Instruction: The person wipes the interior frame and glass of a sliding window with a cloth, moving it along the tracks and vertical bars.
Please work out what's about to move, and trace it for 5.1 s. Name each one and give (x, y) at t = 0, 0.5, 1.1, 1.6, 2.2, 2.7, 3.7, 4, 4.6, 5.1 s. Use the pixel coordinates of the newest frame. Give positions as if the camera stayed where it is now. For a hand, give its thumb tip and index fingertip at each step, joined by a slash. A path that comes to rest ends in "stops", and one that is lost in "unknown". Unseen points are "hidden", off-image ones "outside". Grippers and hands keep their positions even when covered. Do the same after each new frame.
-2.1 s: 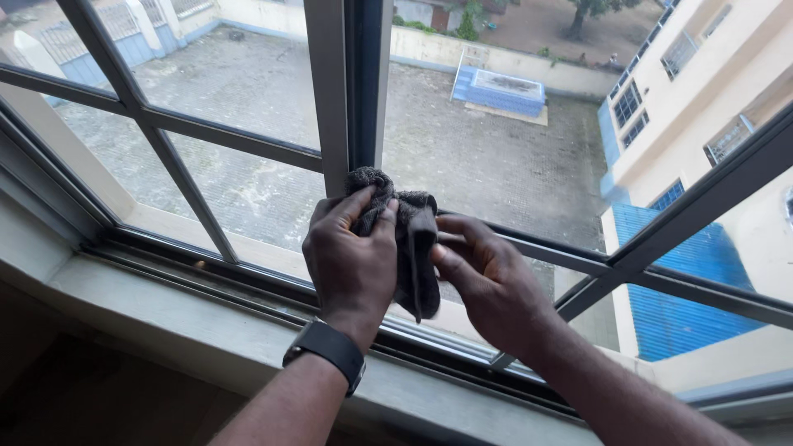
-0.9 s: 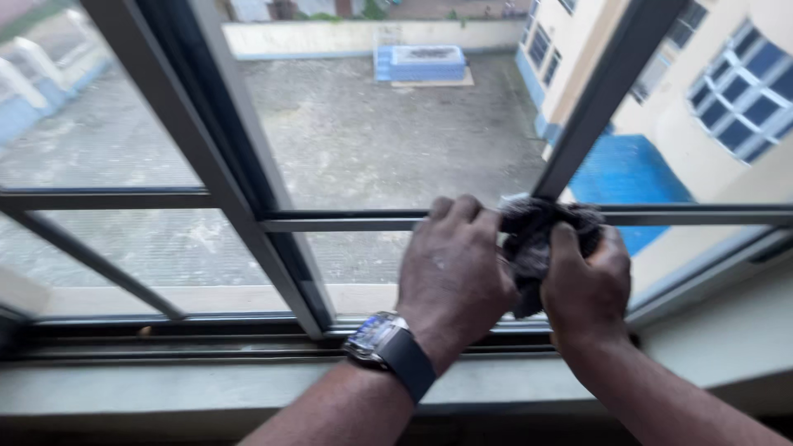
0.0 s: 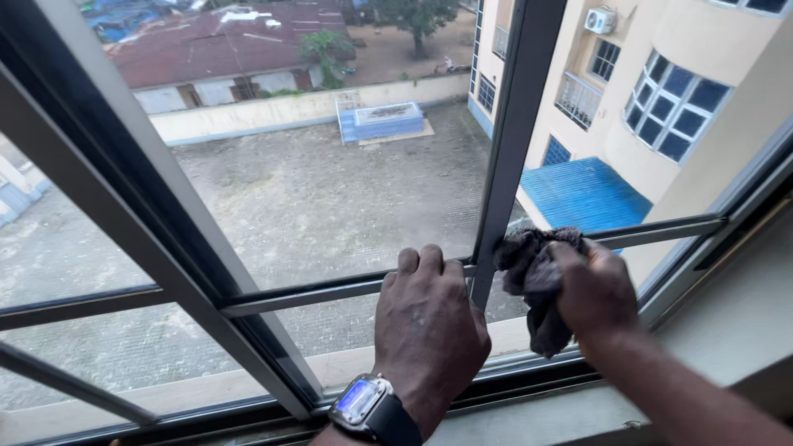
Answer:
dark grey cloth: (537, 279) (571, 224) (517, 264) (487, 286) (480, 280) (334, 314) (290, 355) (286, 334) (291, 326) (309, 330)
left hand: (464, 305)/(449, 283) (465, 309)/(448, 289) (461, 323)/(449, 279) (465, 328)/(453, 284) (449, 376)/(428, 325) (337, 385)/(291, 362) (262, 353)/(249, 363) (255, 327)/(239, 342) (263, 320)/(271, 318) (271, 331)/(284, 327)
right hand: (561, 233)/(549, 245) (605, 178)/(589, 188) (522, 238)/(551, 244) (484, 282)/(506, 270) (485, 274)/(511, 269) (324, 299)/(343, 287) (327, 292)/(329, 284) (332, 287)/(336, 279) (342, 286)/(340, 275) (335, 319)/(343, 344)

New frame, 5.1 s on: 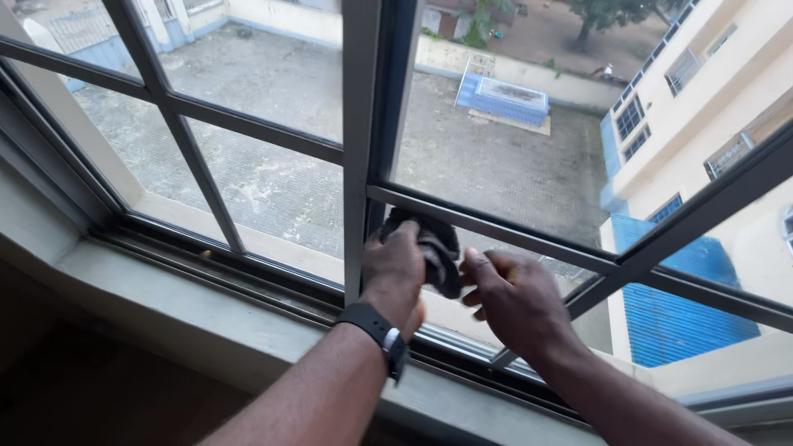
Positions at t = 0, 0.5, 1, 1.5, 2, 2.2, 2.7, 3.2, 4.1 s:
dark grey cloth: (430, 248) (492, 288) (597, 330) (434, 264) (388, 270) (402, 284) (538, 300) (568, 325) (460, 298)
left hand: (404, 230)/(407, 234) (473, 257)/(469, 270) (579, 300)/(586, 306) (412, 238)/(420, 243) (359, 256)/(367, 257) (378, 266)/(377, 269) (504, 276)/(503, 283) (557, 309)/(559, 312) (446, 279)/(440, 278)
right hand: (469, 249)/(455, 275) (494, 266)/(483, 275) (615, 310)/(601, 318) (448, 247)/(442, 261) (400, 255)/(392, 264) (414, 266)/(415, 280) (571, 275)/(557, 287) (575, 311)/(561, 325) (463, 280)/(458, 304)

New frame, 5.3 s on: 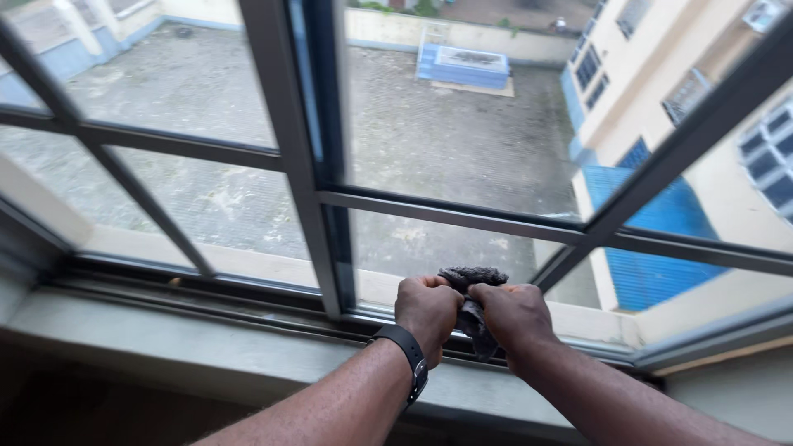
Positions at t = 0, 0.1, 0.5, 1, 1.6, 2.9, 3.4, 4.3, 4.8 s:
dark grey cloth: (473, 304) (502, 306) (478, 305) (343, 292) (313, 229) (307, 217) (310, 217) (326, 222) (322, 228)
left hand: (458, 297)/(459, 290) (488, 302)/(488, 294) (465, 299)/(460, 282) (327, 286)/(325, 270) (273, 195)/(271, 184) (275, 208)/(264, 190) (291, 194)/(271, 189) (303, 212)/(285, 206) (306, 220)/(284, 215)
right hand: (471, 289)/(469, 308) (503, 289)/(499, 308) (482, 291)/(476, 315) (347, 270)/(346, 283) (323, 181)/(315, 199) (470, 196)/(479, 207) (397, 228)/(391, 198) (381, 245)/(374, 211) (384, 246)/(374, 222)

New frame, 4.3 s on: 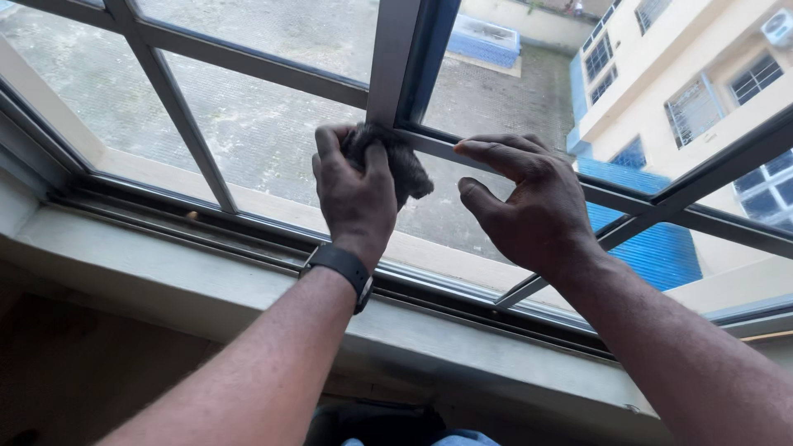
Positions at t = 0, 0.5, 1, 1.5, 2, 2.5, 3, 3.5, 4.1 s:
dark grey cloth: (393, 164) (388, 169) (392, 161) (390, 183) (398, 184) (395, 36) (376, 171) (393, 170) (387, 184)
left hand: (373, 149)/(353, 142) (375, 158)/(351, 151) (374, 146)/(355, 138) (373, 163)/(350, 153) (380, 164)/(357, 151) (375, 131)/(356, 121) (366, 153)/(345, 144) (371, 146)/(352, 137) (366, 165)/(355, 153)
right hand: (463, 187)/(457, 153) (467, 188)/(458, 164) (470, 179)/(464, 167) (476, 181)/(469, 177) (480, 178)/(475, 177) (468, 166)/(463, 143) (463, 186)/(457, 182) (462, 184)/(457, 182) (464, 188)/(460, 189)

